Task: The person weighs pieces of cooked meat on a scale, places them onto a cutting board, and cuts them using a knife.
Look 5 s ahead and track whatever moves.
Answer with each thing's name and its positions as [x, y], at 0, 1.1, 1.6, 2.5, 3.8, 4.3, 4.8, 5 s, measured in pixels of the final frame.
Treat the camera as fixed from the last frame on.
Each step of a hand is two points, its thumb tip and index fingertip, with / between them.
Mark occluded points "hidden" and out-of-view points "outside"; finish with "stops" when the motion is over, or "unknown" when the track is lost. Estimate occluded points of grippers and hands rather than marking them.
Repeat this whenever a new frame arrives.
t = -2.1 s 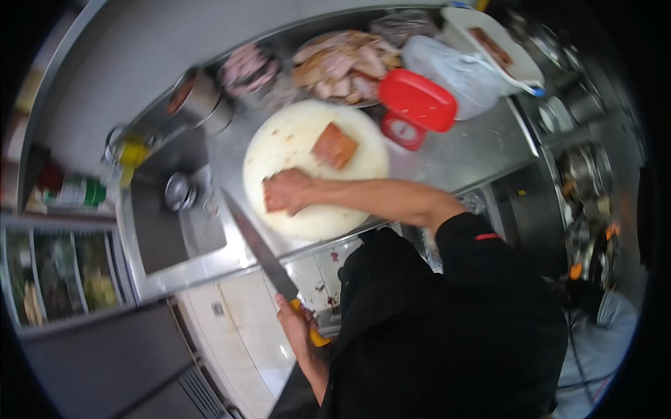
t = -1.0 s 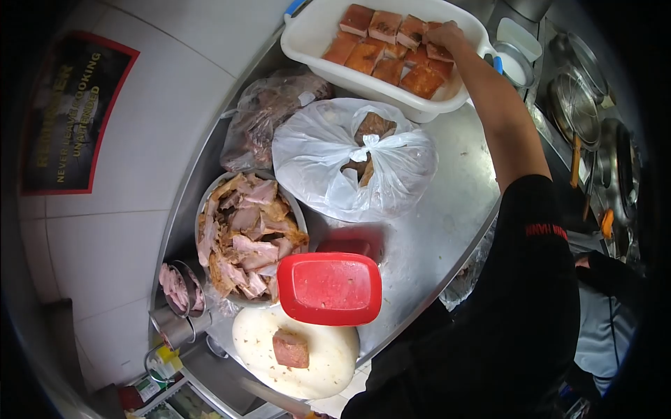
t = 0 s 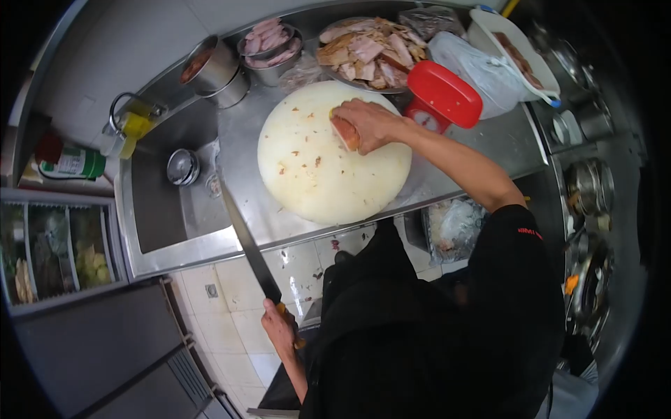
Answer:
long knife with yellow handle: [255, 257] [256, 274] [255, 271] [293, 230] [325, 161] [324, 160] [326, 171] [331, 201]
thick block of roast pork: [346, 129] [445, 90] [445, 90] [332, 157] [337, 158] stops
left hand: [263, 299]/[286, 316] [261, 310]/[284, 323] [262, 310]/[286, 322] [292, 265]/[317, 287] [328, 207]/[333, 235] [329, 202]/[333, 230] [330, 211]/[334, 237] [334, 237]/[339, 265]
right hand: [366, 146]/[339, 115] [442, 85]/[449, 52] [439, 102]/[444, 61] [334, 151]/[330, 137] [329, 153]/[329, 135] stops

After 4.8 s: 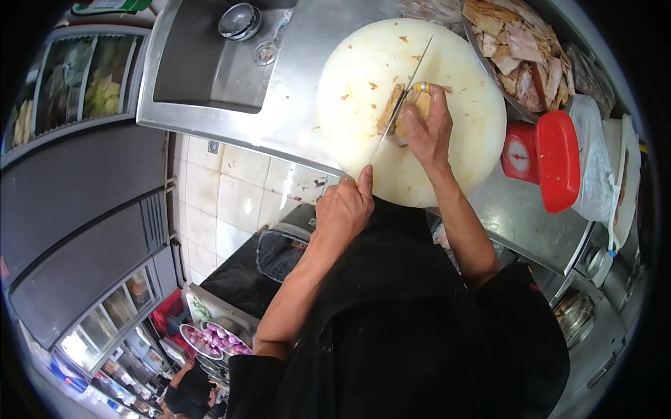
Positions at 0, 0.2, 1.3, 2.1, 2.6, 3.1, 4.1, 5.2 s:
long knife with yellow handle: [390, 124] [373, 159] [359, 183] [329, 204] [306, 194] [272, 207] [278, 192] [372, 95]
thick block of roast pork: [411, 113] [407, 117] [397, 117] [397, 117] [390, 108] [410, 100] [560, 167] [635, 178]
thin slice of pork: [389, 109] [389, 109] [371, 107] [564, 60] hidden hidden hidden hidden
left hand: [366, 173]/[352, 196] [352, 204]/[339, 227] [332, 233]/[319, 248] [307, 252]/[322, 285] [288, 245]/[305, 274] [261, 249]/[279, 270] [256, 229]/[271, 249] [378, 184]/[352, 181]
right hand: [408, 106]/[420, 91] [407, 107]/[418, 92] [384, 125]/[367, 103] [574, 58]/[574, 57] [416, 132]/[392, 100] [415, 141]/[420, 83] [569, 162]/[605, 159] unknown

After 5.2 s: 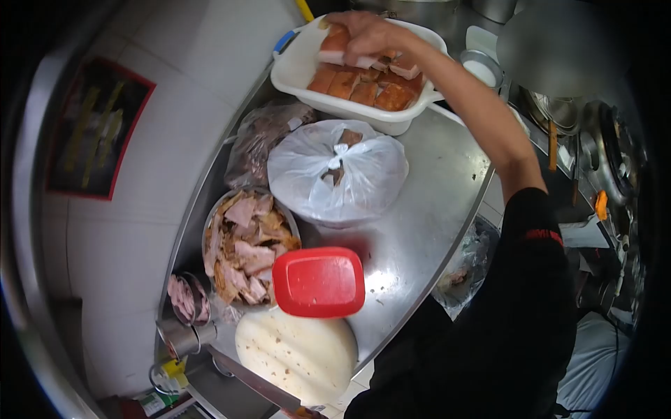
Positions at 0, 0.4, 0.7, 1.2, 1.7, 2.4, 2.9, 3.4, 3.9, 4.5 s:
long knife with yellow handle: [267, 391] [265, 382] [274, 388] [289, 395] [291, 410] [301, 333] [341, 242] [383, 243] [406, 244] [284, 335]
red kitchen scale: [319, 281] [319, 281] [319, 281] [319, 281] [323, 272] [315, 299] stops
white plastic bag: [338, 171] [338, 171] [338, 171] [338, 171] [338, 171] [333, 177] [333, 194] [334, 194] [352, 190] [349, 187]
left hand: [314, 406]/[312, 411] [310, 385]/[302, 389] [319, 411]/[290, 405] outside outside [299, 363]/[339, 374] [331, 257]/[369, 284] [373, 260]/[410, 286] [395, 270]/[421, 301] [295, 379]/[339, 384]
right hand: [354, 66]/[329, 26] [409, 97]/[376, 80] [374, 106]/[353, 84] [336, 183]/[328, 163] [345, 292]/[336, 271] [318, 142]/[319, 125] [331, 150]/[317, 129] [344, 145]/[338, 128] [431, 122]/[425, 108] [384, 195]/[356, 168]

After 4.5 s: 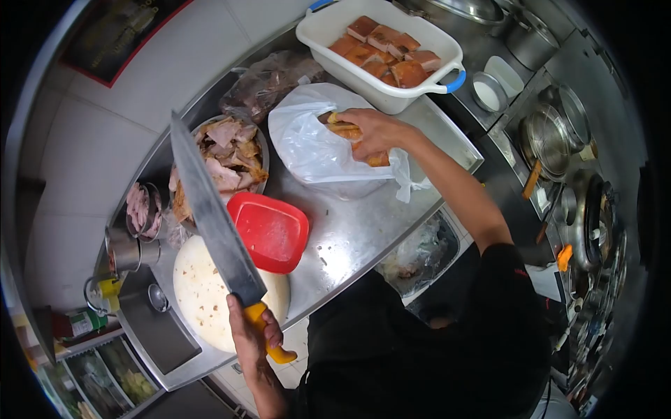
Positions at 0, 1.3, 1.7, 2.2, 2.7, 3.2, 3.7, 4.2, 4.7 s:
long knife with yellow handle: [225, 246] [209, 315] [199, 318] [203, 319] [208, 315] [205, 329] [198, 370] [222, 398] [226, 374]
white plastic bag: [330, 138] [326, 145] [328, 142] [316, 166] stops
large slab of roast pork: [371, 151] [371, 151] [371, 151] [362, 161] [355, 169] [359, 116] [163, 325] [197, 308] [185, 327]
clear plastic wrap: hidden [371, 171] [371, 171] [371, 168] [371, 167] [374, 111] [170, 307] [203, 286] [195, 304]
left hand: [223, 296]/[264, 318] [215, 341]/[245, 348] [206, 341]/[233, 348] [210, 344]/[240, 352] [219, 341]/[249, 345] [213, 349]/[240, 352] [211, 387]/[236, 385] [233, 412]/[255, 411] [242, 403]/[266, 410]
right hand: [360, 152]/[342, 121] [346, 149]/[343, 146] [317, 100]/[310, 81] [365, 173]/[348, 144] [379, 193]/[360, 154] [411, 138]/[365, 61] [170, 340]/[120, 240] [226, 296]/[225, 259] [225, 309]/[184, 285]

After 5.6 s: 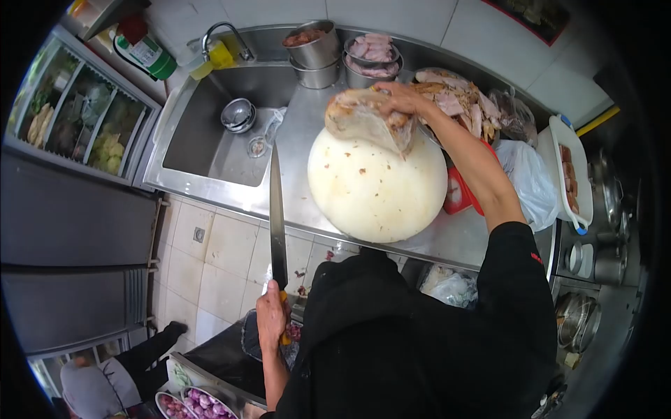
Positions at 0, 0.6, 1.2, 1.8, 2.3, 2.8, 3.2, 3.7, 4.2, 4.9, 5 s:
long knife with yellow handle: [278, 239] [285, 236] [274, 243] [285, 238] [301, 219] [291, 234] [277, 237] [283, 237] [292, 241] [307, 228] [311, 229]
large slab of roast pork: [369, 119] [358, 151] [355, 151] [353, 153] [384, 150] [397, 148] [397, 147] [352, 178] [360, 168] [359, 148] [366, 145]
clear plastic wrap: [371, 119] [361, 151] [356, 147] [350, 141] [377, 113] [384, 130] [377, 144] [351, 147] [378, 165] [378, 143] [388, 120]
left hand: [270, 280]/[285, 308] [271, 277]/[279, 302] [268, 282]/[282, 307] [272, 276]/[285, 305] [285, 256]/[295, 285] [278, 266]/[293, 296] [270, 274]/[287, 301] [271, 271]/[286, 299] [280, 275]/[290, 301] [293, 264]/[301, 291] [298, 261]/[304, 288]
right hand: [384, 115]/[376, 96] [362, 134]/[368, 120] [369, 131]/[373, 118] [344, 123]/[346, 108] [377, 15]/outside [361, 152]/[360, 129] [339, 149]/[332, 140] [358, 89]/[354, 81] [368, 188]/[359, 156] [407, 115]/[404, 98] [420, 92]/[425, 74]

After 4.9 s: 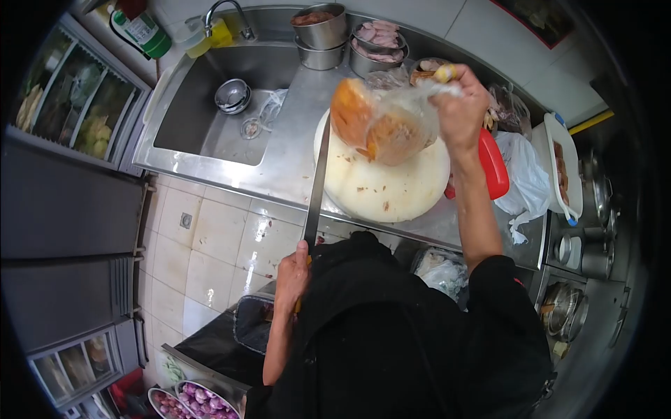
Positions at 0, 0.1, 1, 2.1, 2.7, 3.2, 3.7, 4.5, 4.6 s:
long knife with yellow handle: [315, 204] [319, 206] [324, 197] [325, 200] [302, 188] [292, 182] [300, 179] [299, 201] [293, 208]
large slab of roast pork: [375, 124] [382, 121] [387, 130] [387, 121] [392, 135] [392, 135] [392, 135] [392, 130] [392, 129]
clear plastic wrap: [402, 117] [412, 97] [407, 149] [403, 148] [480, 212] [473, 296] [467, 304] hidden hidden
left hand: [301, 242]/[308, 271] [306, 238]/[310, 268] [307, 231]/[309, 261] [306, 229]/[308, 262] [286, 212]/[288, 245] [274, 204]/[276, 235] [289, 204]/[293, 238] [289, 235]/[300, 266] [285, 241]/[298, 271]
right hand: [431, 93]/[431, 77] [445, 74]/[451, 58] [421, 156]/[417, 134] [407, 170]/[408, 142] [497, 212]/[506, 200] [487, 296]/[493, 292] [480, 303]/[485, 303] [363, 143]/[395, 103] [363, 140]/[392, 100]

